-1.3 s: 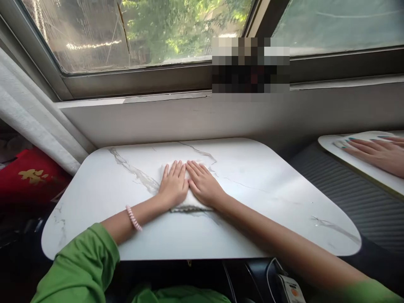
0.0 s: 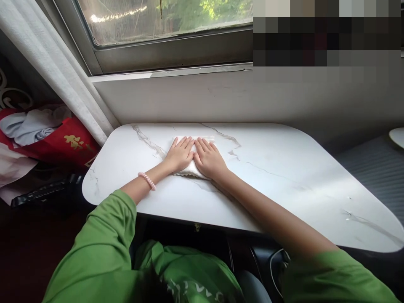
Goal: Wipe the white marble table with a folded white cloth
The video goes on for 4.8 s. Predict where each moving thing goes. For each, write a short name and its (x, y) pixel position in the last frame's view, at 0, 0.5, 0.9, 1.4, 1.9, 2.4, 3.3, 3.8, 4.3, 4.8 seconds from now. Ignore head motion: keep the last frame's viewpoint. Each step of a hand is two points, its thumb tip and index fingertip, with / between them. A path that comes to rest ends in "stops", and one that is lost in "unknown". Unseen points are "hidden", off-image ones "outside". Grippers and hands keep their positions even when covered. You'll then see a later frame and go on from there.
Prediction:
folded white cloth: (193, 159) (185, 197) (178, 176) (166, 136) (166, 141) (160, 184) (146, 158) (141, 135) (141, 159) (133, 201)
left hand: (192, 151)/(194, 140) (184, 191)/(186, 173) (176, 169)/(178, 156) (163, 129)/(166, 123) (163, 136)/(167, 129) (159, 176)/(162, 161) (144, 150)/(147, 140) (139, 131)/(141, 124) (139, 153)/(143, 143) (129, 195)/(136, 175)
right hand: (195, 153)/(195, 141) (187, 193)/(183, 172) (178, 170)/(177, 156) (166, 130)/(166, 123) (167, 136)/(167, 128) (161, 177)/(160, 159) (145, 151)/(147, 139) (140, 131)/(142, 123) (140, 154)/(143, 142) (135, 205)/(128, 177)

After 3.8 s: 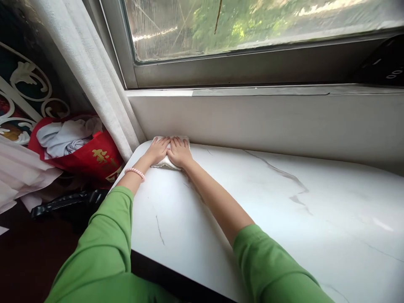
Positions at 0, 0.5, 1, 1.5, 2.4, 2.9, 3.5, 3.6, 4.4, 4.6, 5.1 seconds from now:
folded white cloth: (169, 153) (170, 184) (162, 251) (147, 178) (148, 159) (131, 210) (138, 194) (141, 183) (161, 150) (159, 155) (158, 196)
left hand: (168, 149)/(171, 141) (169, 177)/(173, 165) (156, 239)/(169, 215) (149, 169)/(154, 159) (147, 154)/(150, 146) (129, 203)/(135, 184) (139, 184)/(144, 171) (142, 173)/(146, 162) (159, 144)/(162, 138) (158, 149)/(161, 142) (156, 187)/(161, 173)
right hand: (169, 149)/(171, 140) (170, 180)/(173, 164) (164, 257)/(157, 213) (144, 176)/(151, 159) (143, 158)/(149, 145) (123, 218)/(130, 189) (135, 193)/(139, 173) (140, 181)/(143, 163) (159, 147)/(163, 137) (158, 152)/(162, 141) (157, 195)/(160, 174)

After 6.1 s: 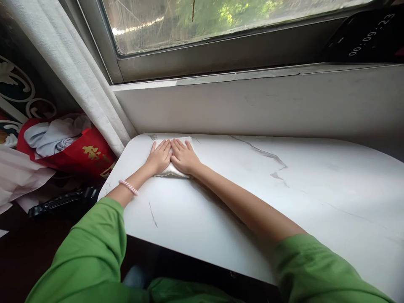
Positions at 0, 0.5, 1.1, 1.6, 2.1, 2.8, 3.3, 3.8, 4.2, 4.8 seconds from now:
folded white cloth: (172, 157) (179, 146) (200, 195) (223, 222) (216, 149) (232, 180) (269, 246) (252, 168) (247, 149) (263, 175)
left hand: (170, 153)/(172, 143) (177, 140)/(179, 133) (199, 189)/(201, 172) (223, 211)/(223, 188) (215, 142)/(219, 135) (231, 172)/(230, 158) (276, 242)/(268, 209) (251, 162)/(251, 148) (248, 143)/(248, 132) (262, 166)/(261, 151)
right hand: (172, 154)/(171, 141) (179, 142)/(179, 132) (201, 194)/(198, 171) (223, 214)/(221, 187) (220, 146)/(218, 133) (234, 177)/(227, 158) (271, 246)/(277, 214) (257, 160)/(250, 146) (255, 142)/(247, 131) (265, 167)/(261, 149)

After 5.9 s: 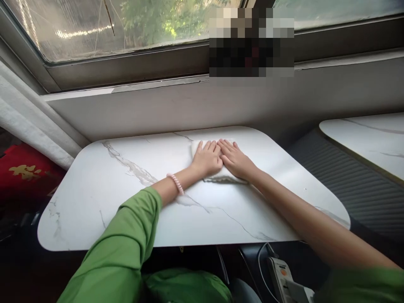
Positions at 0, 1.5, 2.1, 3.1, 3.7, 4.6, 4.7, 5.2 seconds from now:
folded white cloth: (218, 162) (305, 217) (261, 158) (253, 156) (261, 212) (211, 149) (206, 143) (203, 144)
left hand: (219, 157)/(219, 145) (319, 215)/(301, 189) (267, 153)/(260, 140) (256, 151)/(252, 139) (273, 213)/(267, 186) (210, 143)/(212, 133) (206, 137)/(208, 129) (203, 139)/(203, 131)
right hand: (221, 154)/(215, 142) (316, 212)/(301, 187) (265, 149)/(255, 139) (257, 149)/(250, 138) (271, 206)/(265, 181) (214, 141)/(212, 133) (210, 136)/(208, 129) (208, 138)/(204, 130)

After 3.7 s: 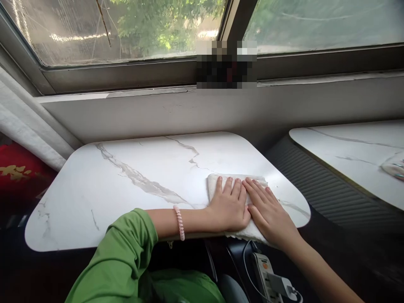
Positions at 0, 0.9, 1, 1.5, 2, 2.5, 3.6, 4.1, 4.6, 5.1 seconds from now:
folded white cloth: (241, 208) (200, 152) (196, 146) (193, 148) (189, 184) (174, 214) (146, 154) (146, 194) (133, 223) (123, 161)
left hand: (250, 208)/(246, 184) (199, 147)/(201, 138) (195, 141)/(197, 134) (193, 143)/(193, 135) (193, 177)/(193, 164) (177, 208)/(178, 188) (144, 149)/(146, 141) (144, 184)/(147, 170) (132, 215)/(135, 192) (120, 155)/(124, 147)
right hand: (250, 202)/(244, 180) (202, 145)/(201, 138) (199, 141)/(198, 134) (197, 142)/(193, 135) (194, 177)/(190, 160) (178, 209)/(173, 185) (147, 149)/(147, 140) (147, 185)/(147, 169) (135, 216)/(128, 193) (121, 155)/(124, 145)

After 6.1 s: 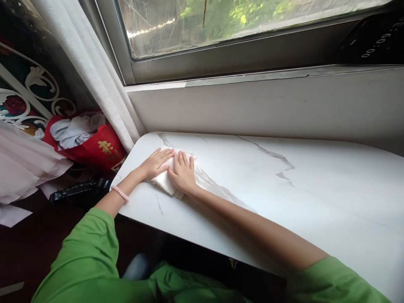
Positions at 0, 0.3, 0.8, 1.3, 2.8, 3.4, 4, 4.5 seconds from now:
folded white cloth: (170, 173) (154, 199) (152, 172) (158, 145) (141, 171) (159, 143) (162, 160) (170, 207)
left hand: (169, 167)/(176, 155) (152, 189)/(161, 175) (150, 163)/(156, 154) (156, 137)/(160, 132) (141, 163)/(144, 154) (158, 137)/(161, 132) (161, 152)/(163, 144) (168, 198)/(173, 178)
right hand: (169, 167)/(175, 154) (153, 199)/(157, 176) (153, 163)/(156, 153) (157, 138)/(160, 131) (141, 166)/(144, 153) (160, 138)/(161, 131) (163, 155)/(163, 144) (168, 207)/(166, 184)

